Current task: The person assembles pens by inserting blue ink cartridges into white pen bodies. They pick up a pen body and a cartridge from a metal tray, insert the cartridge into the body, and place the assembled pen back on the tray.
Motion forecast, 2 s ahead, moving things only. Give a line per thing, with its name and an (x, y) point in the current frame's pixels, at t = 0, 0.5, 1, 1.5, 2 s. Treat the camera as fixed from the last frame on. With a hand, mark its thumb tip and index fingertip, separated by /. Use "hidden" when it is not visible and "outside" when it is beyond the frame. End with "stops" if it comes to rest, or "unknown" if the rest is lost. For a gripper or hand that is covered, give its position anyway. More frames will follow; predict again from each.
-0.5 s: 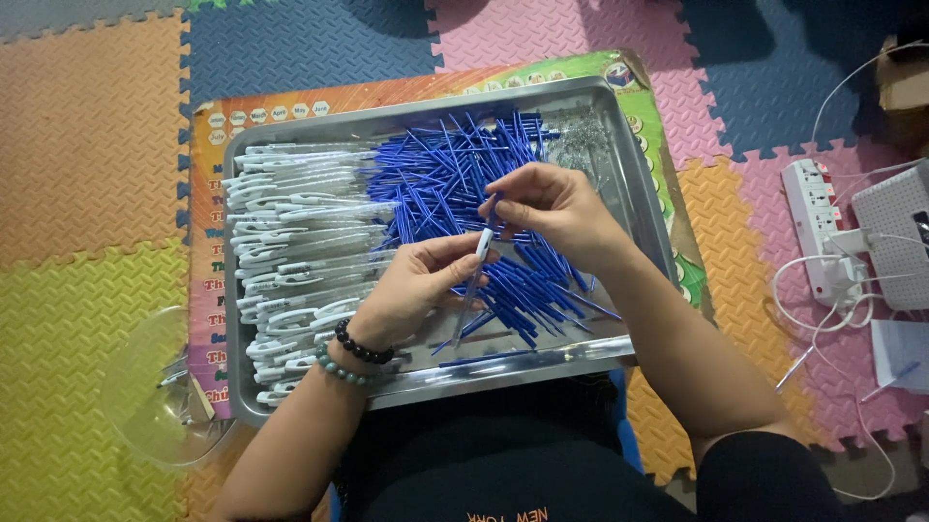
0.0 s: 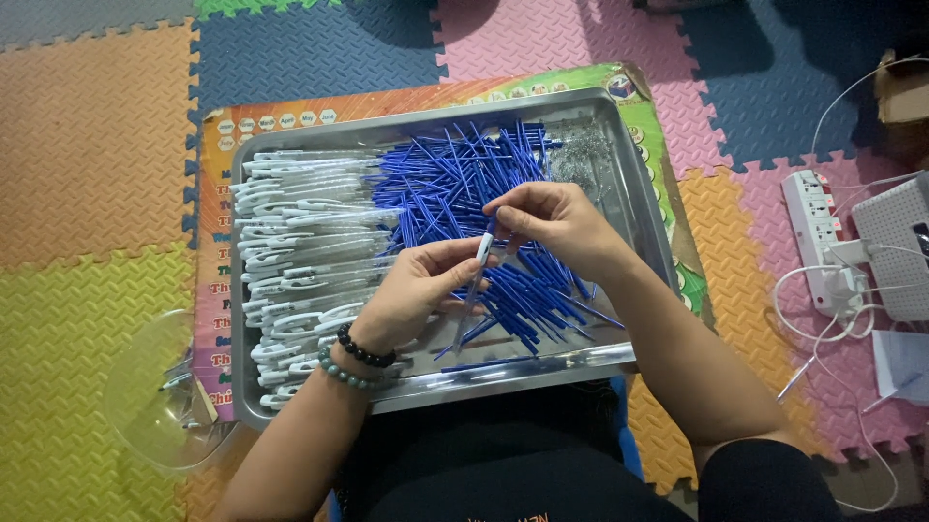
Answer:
white and clear pen body: (475, 284) (473, 282) (473, 281) (466, 270) (81, 290)
left hand: (481, 265)/(491, 237) (479, 260)/(489, 239) (477, 259)/(489, 240) (462, 244)/(459, 197) (109, 298)/(100, 275)
right hand: (497, 216)/(489, 211) (490, 221)/(481, 220) (488, 224)/(481, 224) (579, 157)/(581, 149) (537, 230)/(541, 222)

